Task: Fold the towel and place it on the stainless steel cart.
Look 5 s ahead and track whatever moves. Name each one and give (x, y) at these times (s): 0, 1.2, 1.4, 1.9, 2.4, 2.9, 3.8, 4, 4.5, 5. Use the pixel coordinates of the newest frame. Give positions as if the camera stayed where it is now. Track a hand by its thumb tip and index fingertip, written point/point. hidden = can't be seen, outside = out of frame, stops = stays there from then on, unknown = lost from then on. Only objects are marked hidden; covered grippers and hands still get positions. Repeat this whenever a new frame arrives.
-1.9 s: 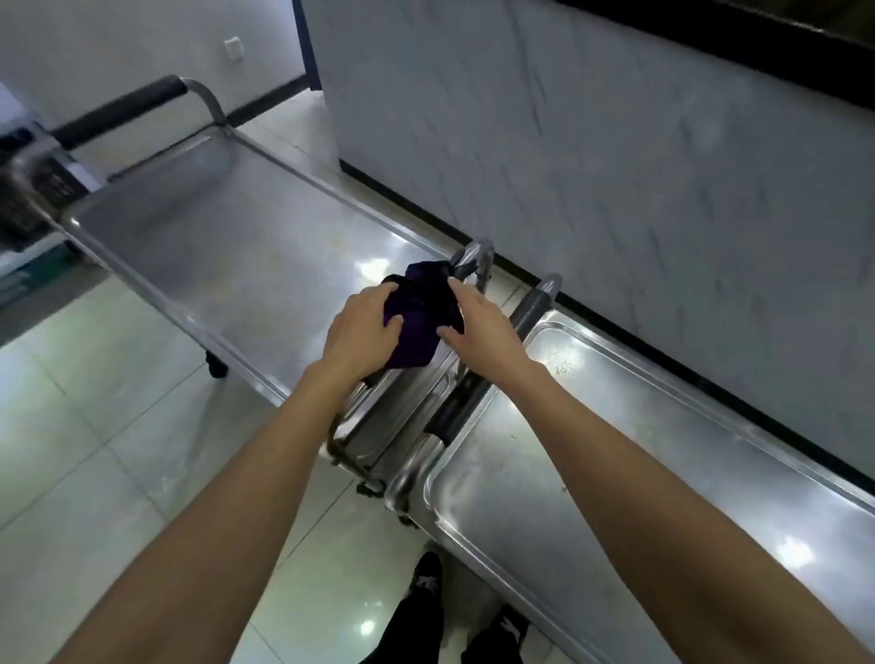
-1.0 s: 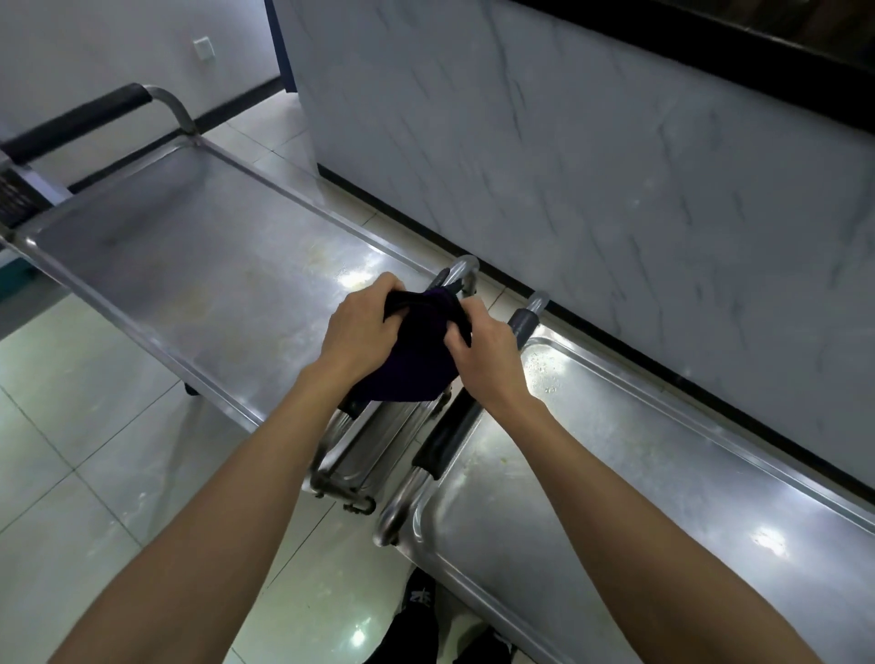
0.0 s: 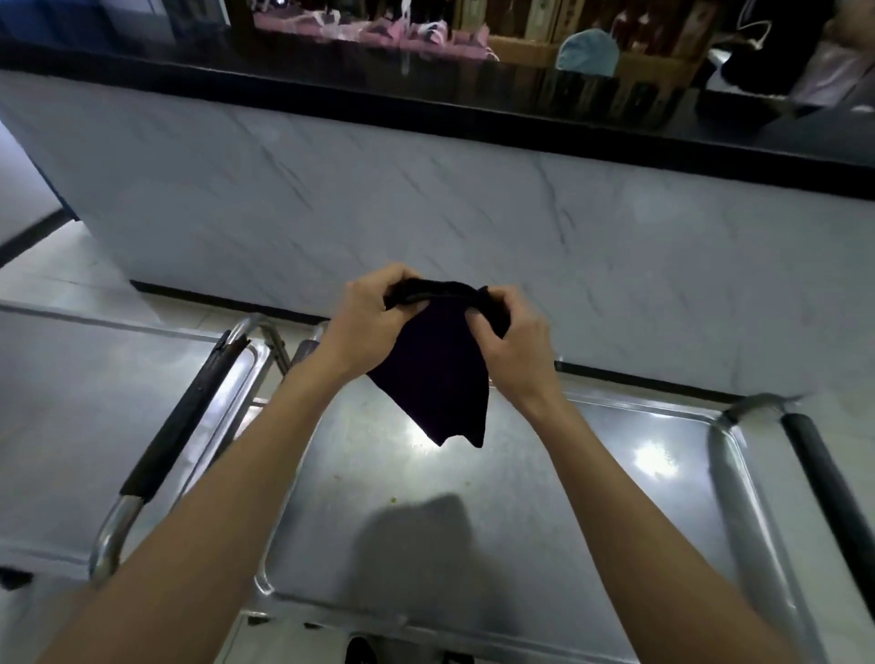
purple towel: (437, 356) (489, 356) (484, 404) (476, 384) (479, 374) (505, 393) (500, 406) (492, 412) (440, 438) (385, 407)
left hand: (423, 303)/(428, 299) (448, 261)/(452, 270) (468, 359)/(454, 319) (456, 360)/(455, 315) (449, 360)/(438, 353) (464, 409)/(474, 381) (463, 387)/(498, 364) (465, 398)/(492, 373) (417, 424)/(433, 398) (350, 402)/(358, 382)
right hand: (471, 307)/(475, 298) (512, 297)/(509, 308) (507, 315)/(518, 311) (509, 377)/(520, 326) (521, 364)/(517, 353) (543, 357)/(538, 350) (533, 445)/(522, 412) (497, 428)/(504, 383) (450, 478)/(449, 416) (410, 422)/(397, 386)

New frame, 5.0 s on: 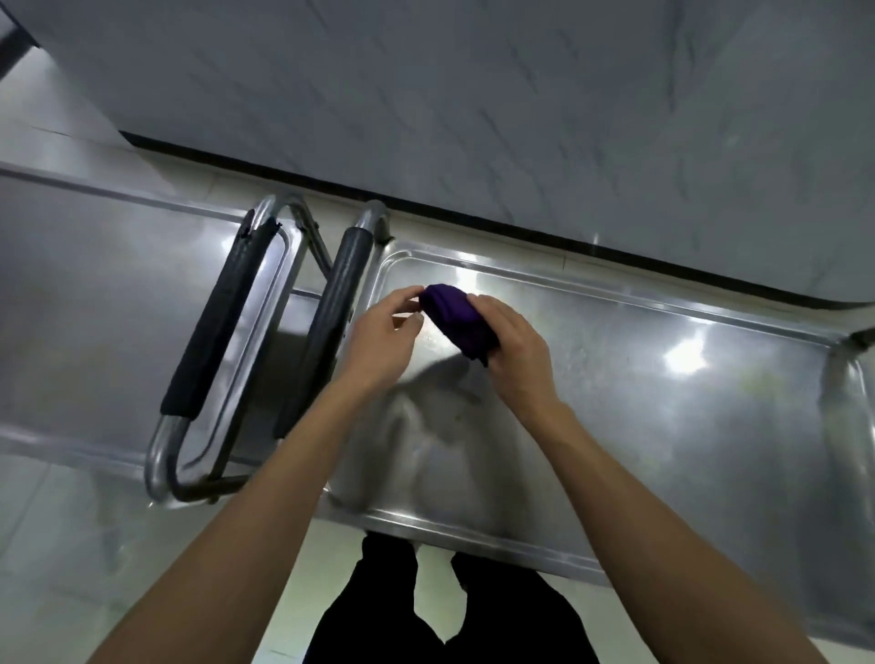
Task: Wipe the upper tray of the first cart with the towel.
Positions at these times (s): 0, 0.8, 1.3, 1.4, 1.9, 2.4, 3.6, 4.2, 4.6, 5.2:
purple towel: (458, 322) (473, 305) (435, 278) (434, 278) (475, 297) (590, 325) (514, 329) (424, 316) (510, 349) (649, 392)
left hand: (417, 315)/(425, 289) (410, 335)/(400, 305) (397, 344)/(379, 305) (397, 345)/(378, 304) (427, 334)/(417, 310) (535, 334)/(531, 319) (408, 356)/(400, 333) (382, 370)/(379, 342) (451, 374)/(452, 352) (539, 390)/(532, 376)
right hand: (489, 341)/(475, 297) (455, 323)/(456, 300) (410, 280)/(409, 269) (405, 286)/(407, 265) (454, 317)/(450, 288) (569, 338)/(571, 308) (485, 342)/(487, 313) (411, 340)/(402, 312) (494, 370)/(489, 339) (627, 408)/(627, 377)

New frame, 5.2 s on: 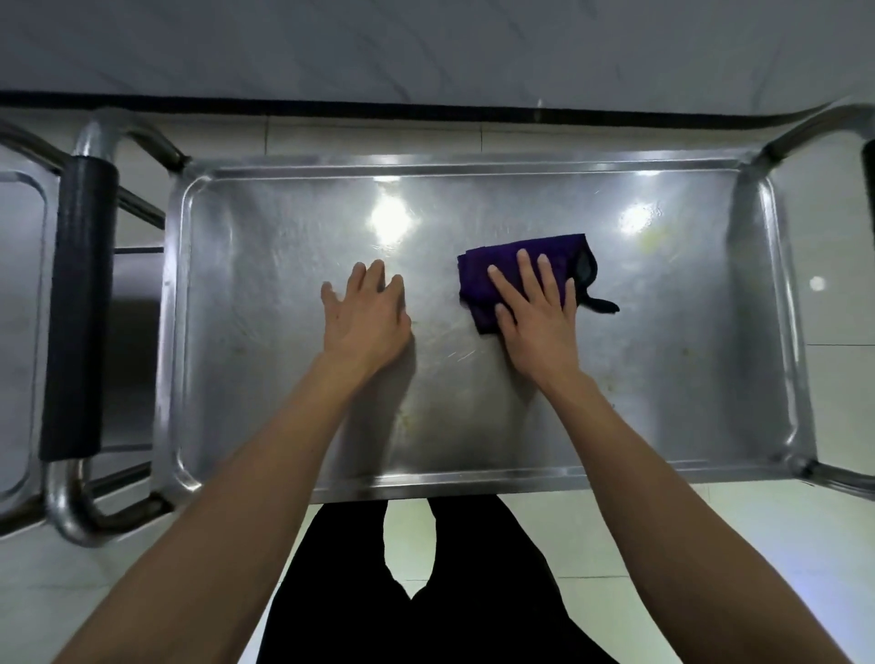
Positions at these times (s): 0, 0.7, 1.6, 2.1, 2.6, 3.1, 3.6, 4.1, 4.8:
purple towel: (525, 279) (359, 298) (261, 322) (413, 320) (561, 338) (524, 356) (362, 355) (244, 356) (282, 390)
left hand: (397, 309)/(392, 292) (228, 364)/(218, 339) (210, 388)/(180, 351) (349, 362)/(338, 317) (433, 354)/(431, 331) (404, 367)/(407, 328) (242, 431)/(221, 395) (178, 446)/(147, 398) (217, 444)/(201, 407)
right hand: (503, 304)/(500, 267) (338, 329)/(326, 292) (261, 360)/(234, 328) (400, 353)/(385, 315) (542, 364)/(538, 325) (494, 382)/(493, 341) (344, 391)/(326, 350) (236, 392)/(207, 358) (287, 431)/(255, 400)

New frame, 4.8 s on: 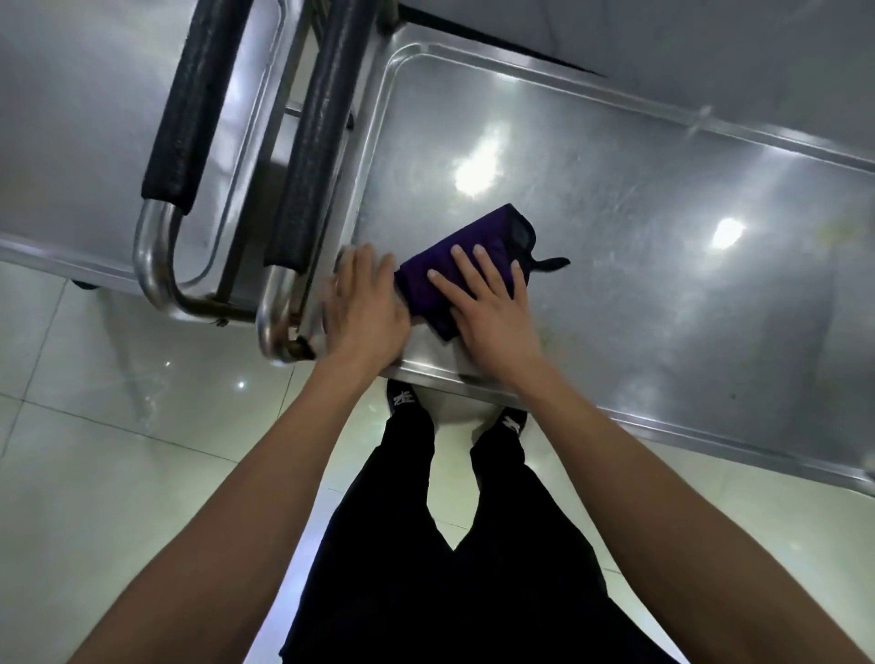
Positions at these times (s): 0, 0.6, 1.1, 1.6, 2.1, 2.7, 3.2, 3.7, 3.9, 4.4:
purple towel: (466, 267) (667, 317) (695, 358) (621, 363) (512, 335) (372, 302) (427, 322) (594, 333) (647, 319) (682, 271)
left hand: (396, 297)/(387, 259) (598, 317)/(596, 288) (594, 330)/(589, 304) (506, 366)/(510, 332) (394, 390)/(383, 373) (335, 406)/(343, 380) (347, 404)/(342, 388) (537, 363)/(529, 346) (595, 347)/(582, 329) (630, 279)/(619, 257)
right hand: (456, 309)/(439, 269) (646, 346)/(641, 306) (667, 393)/(671, 346) (601, 404)/(593, 358) (499, 379)/(481, 337) (353, 354)/(338, 311) (422, 363)/(401, 328) (580, 369)/(570, 328) (630, 356)/(625, 313) (657, 303)/(662, 255)

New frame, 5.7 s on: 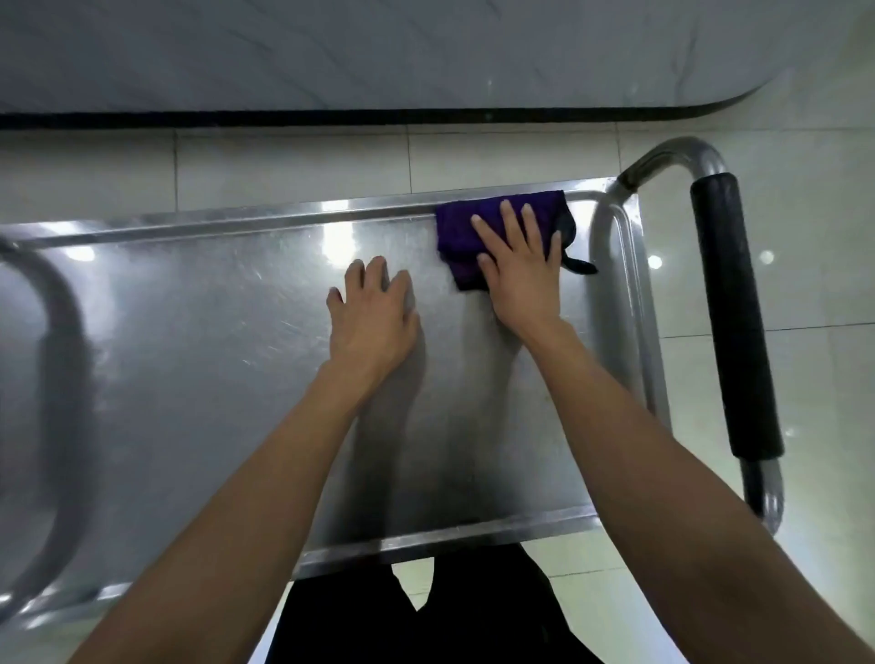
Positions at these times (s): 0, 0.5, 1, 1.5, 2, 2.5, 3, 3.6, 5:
purple towel: (503, 237) (594, 253) (548, 289) (419, 297) (455, 297) (611, 311) (580, 373) (405, 407) (643, 486)
left hand: (408, 308)/(399, 281) (412, 311)/(402, 276) (369, 345)/(361, 321) (340, 376)/(332, 354) (371, 380)/(373, 336) (419, 383)/(422, 361) (397, 426)/(387, 400) (323, 473)/(322, 443) (455, 496)/(450, 459)
right hand: (486, 254)/(483, 217) (574, 269)/(574, 232) (520, 308)/(525, 268) (394, 327)/(389, 281) (448, 325)/(437, 284) (596, 330)/(596, 291) (552, 398)/(555, 357) (394, 445)/(376, 399) (627, 513)/(625, 472)

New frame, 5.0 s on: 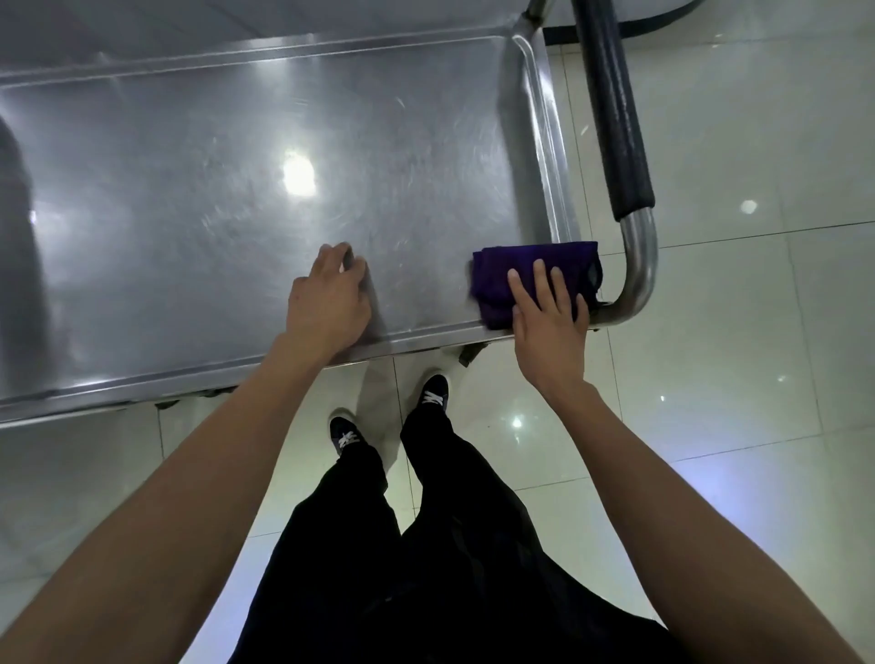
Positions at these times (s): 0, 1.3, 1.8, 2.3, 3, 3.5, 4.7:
purple towel: (536, 282) (398, 328) (491, 308) (502, 302) (502, 231) (477, 67) (483, 300)
left hand: (354, 294)/(351, 268) (281, 372)/(277, 342) (354, 327)/(351, 291) (434, 244)/(440, 209) (413, 208)/(416, 171) (424, 225)/(417, 168) (416, 239)/(402, 174)
right hand: (523, 310)/(520, 273) (388, 357)/(383, 316) (485, 335)/(484, 296) (482, 324)/(490, 289) (482, 247)/(489, 213) (454, 78)/(461, 44) (468, 330)/(467, 285)

